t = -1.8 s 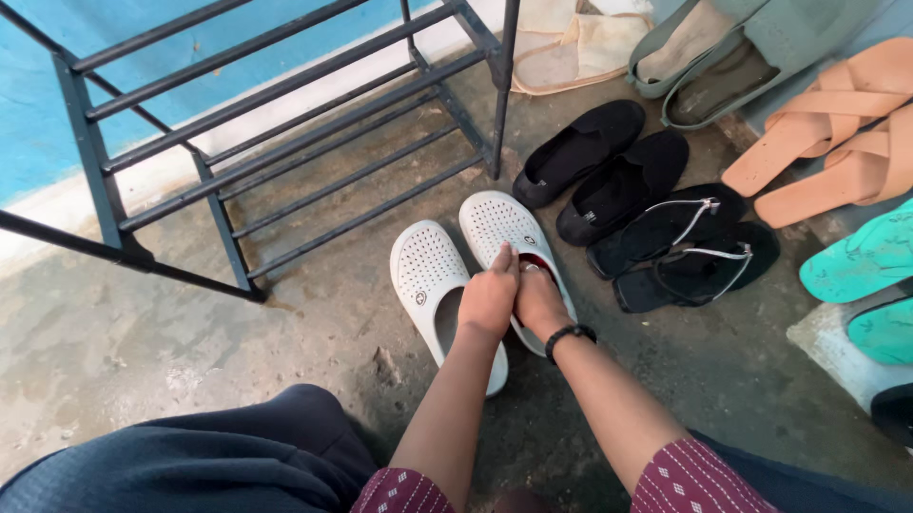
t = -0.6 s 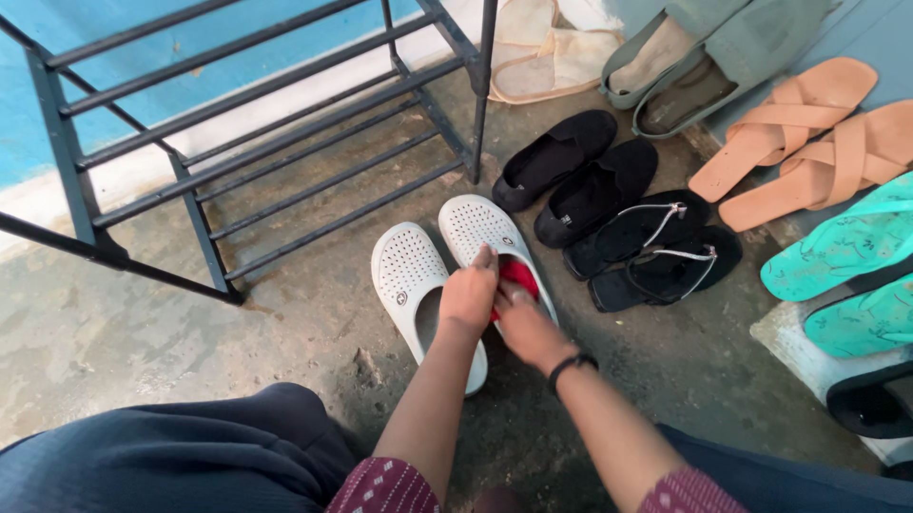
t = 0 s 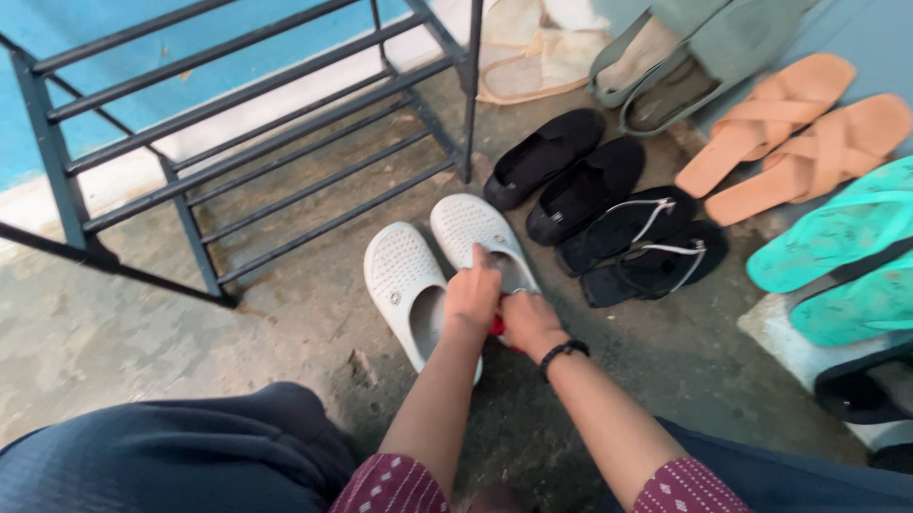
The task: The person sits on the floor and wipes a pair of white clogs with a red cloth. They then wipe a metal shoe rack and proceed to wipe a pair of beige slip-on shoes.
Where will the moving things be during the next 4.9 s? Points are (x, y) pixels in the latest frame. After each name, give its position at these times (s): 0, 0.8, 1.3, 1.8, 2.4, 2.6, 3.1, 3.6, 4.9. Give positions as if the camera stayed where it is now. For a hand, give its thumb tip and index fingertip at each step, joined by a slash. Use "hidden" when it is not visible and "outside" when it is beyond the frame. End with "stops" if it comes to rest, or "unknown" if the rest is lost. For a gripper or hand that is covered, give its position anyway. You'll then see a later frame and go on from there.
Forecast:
red cloth: (498, 325) (491, 311) (510, 348) (525, 241) (479, 222) (505, 230) (541, 297) (497, 290) (466, 252)
left hand: (482, 285)/(481, 267) (472, 279)/(479, 248) (469, 288)/(476, 250) (467, 260)/(470, 262) (474, 271)/(476, 249) (473, 269)/(474, 248) (477, 268)/(481, 256) (478, 268)/(481, 259) (432, 282)/(407, 268)
right hand: (508, 327)/(504, 314) (498, 308)/(485, 282) (507, 327)/(500, 318) (530, 238)/(533, 216) (486, 238)/(476, 220) (507, 247)/(513, 238) (542, 279)/(538, 276) (500, 308)/(495, 267) (474, 260)/(470, 233)

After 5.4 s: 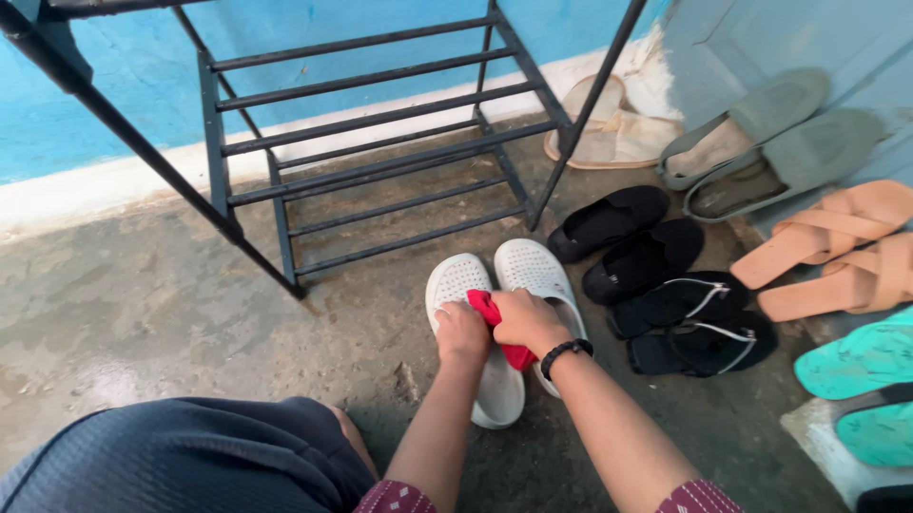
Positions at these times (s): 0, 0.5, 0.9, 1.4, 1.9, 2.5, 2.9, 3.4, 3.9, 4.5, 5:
red cloth: (496, 322) (491, 358) (511, 408) (496, 396) (493, 357) (498, 357) (488, 389) (493, 331) (524, 341) (508, 395) (483, 263)
white perforated clog: (475, 339) (471, 321) (476, 321) (471, 322) (476, 318) (474, 315) (470, 317) (473, 320) stops
left hand: (472, 316)/(459, 307) (474, 313)/(477, 297) (481, 321)/(485, 288) (473, 319)/(475, 286) (473, 291)/(464, 304) (470, 303)/(466, 289) (467, 298)/(460, 294) (467, 293)/(452, 296) (471, 304)/(465, 290) (471, 301)/(468, 293) (469, 297)/(468, 305)
right hand: (504, 330)/(497, 312) (498, 384)/(484, 327) (478, 348)/(477, 312) (507, 387)/(507, 382) (493, 388)/(484, 346) (479, 339)/(473, 333) (500, 384)/(490, 375) (500, 361)/(497, 332) (478, 348)/(475, 334) (508, 379)/(496, 373) (492, 264)/(488, 228)

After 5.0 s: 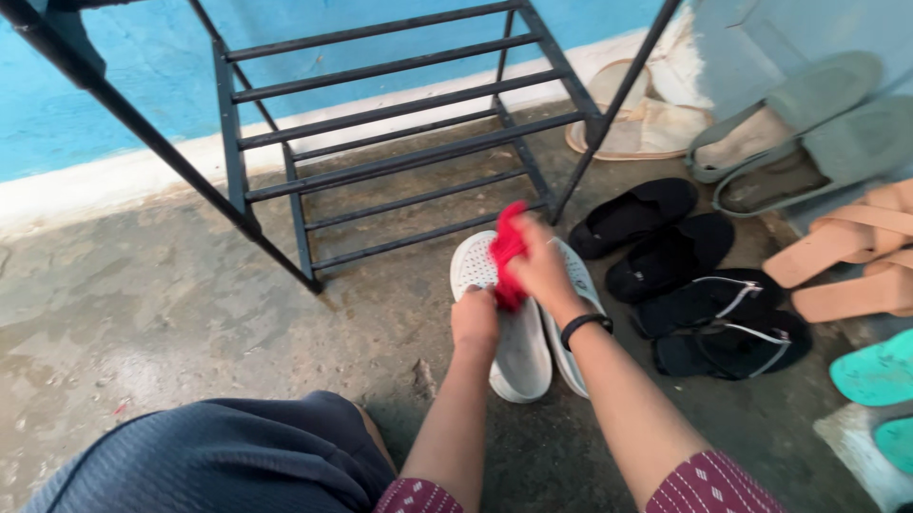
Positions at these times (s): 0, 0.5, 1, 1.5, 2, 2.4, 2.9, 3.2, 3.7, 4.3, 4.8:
red cloth: (506, 256) (494, 259) (506, 279) (523, 336) (510, 318) (513, 320) (514, 366) (586, 415) (601, 293) (594, 313) (608, 303)
white perforated clog: (573, 313) (573, 313) (573, 313) (573, 313) (573, 313) (573, 313) (573, 313) (573, 313) (568, 319) (559, 309) (576, 284)
left hand: (491, 291)/(489, 298) (493, 304)/(494, 301) (489, 297)/(488, 295) (490, 291)/(486, 297) (491, 291)/(488, 299) (494, 296)/(488, 292) (491, 295)/(487, 291) (492, 307)/(490, 300) (542, 308)/(541, 301) (547, 305)/(539, 287) (568, 299)/(572, 282)
right hand: (516, 257)/(513, 221) (491, 295)/(474, 279) (523, 302)/(507, 286) (527, 360)/(520, 331) (502, 340)/(492, 307) (503, 326)/(495, 306) (523, 391)/(522, 364) (596, 405)/(580, 399) (622, 297)/(619, 259) (622, 309)/(607, 299) (592, 287)/(611, 282)

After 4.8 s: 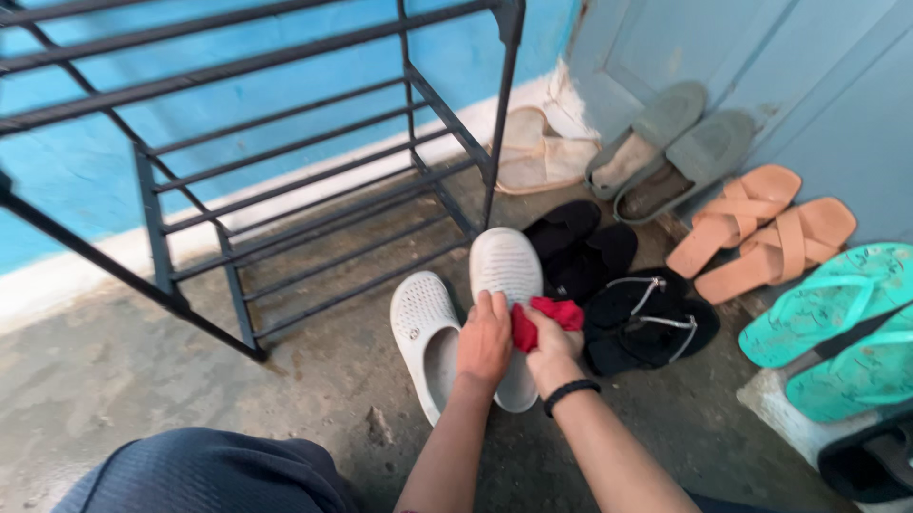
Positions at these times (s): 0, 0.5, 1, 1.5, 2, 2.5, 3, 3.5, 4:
red cloth: (542, 319) (549, 315) (559, 257) (526, 282) (501, 286) (507, 308) (511, 293) (512, 286) (519, 292)
white perforated clog: (508, 306) (504, 304) (500, 314) (495, 310) (487, 307) (491, 305) (496, 311) stops
left hand: (501, 321)/(500, 305) (507, 249)/(505, 209) (485, 250)/(487, 237) (484, 267)/(485, 230) (476, 263)/(479, 230) (484, 261)/(483, 224) (489, 264)/(495, 227) (491, 264)/(496, 224) (492, 269)/(496, 231)
right hand: (526, 307)/(542, 300) (536, 313)/(552, 288) (550, 254)/(587, 221) (517, 305)/(541, 276) (498, 284)/(522, 233) (510, 306)/(522, 280) (516, 305)/(530, 262) (513, 303)/(536, 252) (522, 302)/(537, 255)

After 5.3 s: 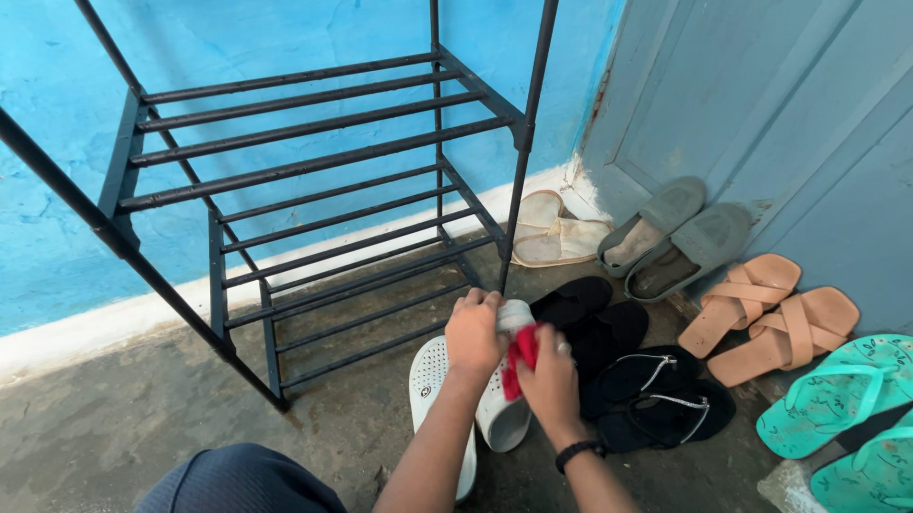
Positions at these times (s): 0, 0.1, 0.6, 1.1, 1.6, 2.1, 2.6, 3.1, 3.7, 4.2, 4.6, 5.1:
red cloth: (519, 358) (528, 374) (531, 349) (536, 350) (501, 359) (542, 366) (544, 376) (540, 386) (531, 343) (515, 342) (509, 353) (538, 370)
left hand: (502, 337)/(500, 302) (502, 336)/(501, 299) (505, 331)/(506, 307) (515, 342)/(513, 313) (497, 332)/(486, 303) (512, 347)/(508, 309) (507, 344)/(505, 306) (493, 335)/(503, 305) (499, 333)/(511, 303) (485, 336)/(496, 303) (482, 333)/(486, 303) (501, 343)/(509, 311)
right hand: (518, 358)/(536, 335) (529, 371)/(543, 349) (530, 351)/(542, 321) (541, 355)/(560, 327) (501, 374)/(519, 343) (543, 360)/(551, 338) (548, 373)/(553, 341) (541, 384)/(549, 349) (538, 353)/(549, 307) (514, 355)/(531, 311) (515, 375)/(520, 320) (544, 369)/(552, 335)

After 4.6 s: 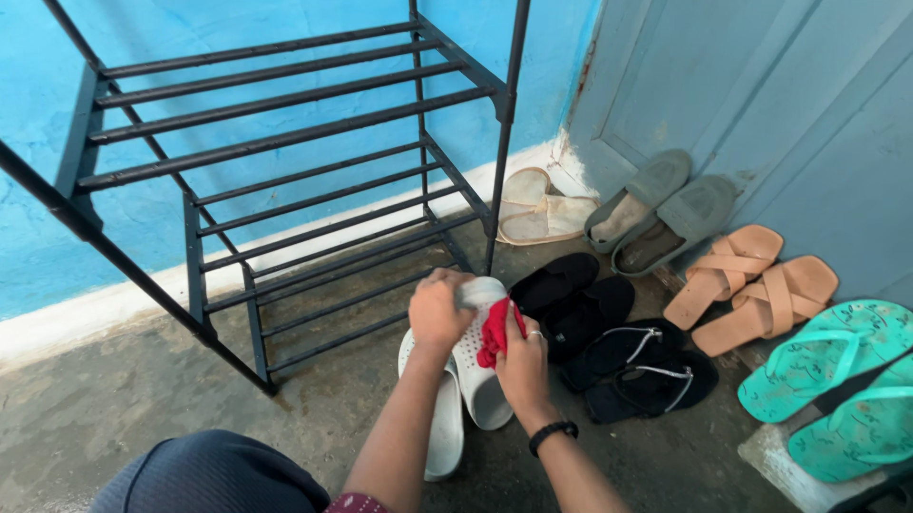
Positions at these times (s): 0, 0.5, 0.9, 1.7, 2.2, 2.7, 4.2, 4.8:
red cloth: (496, 331) (527, 347) (519, 349) (497, 301) (506, 317) (514, 313) (509, 317) (520, 317)
left hand: (469, 311)/(472, 281) (488, 321)/(496, 288) (482, 312)/(491, 284) (481, 307)/(486, 284) (479, 311)/(491, 280) (486, 314)/(501, 284) (481, 311)/(495, 277) (489, 319)/(498, 283)
right hand: (502, 352)/(507, 297) (533, 346)/(540, 312) (523, 352)/(536, 314) (493, 335)/(502, 288) (506, 345)/(517, 299) (514, 339)/(529, 295) (505, 342)/(523, 297) (522, 340)/(532, 302)

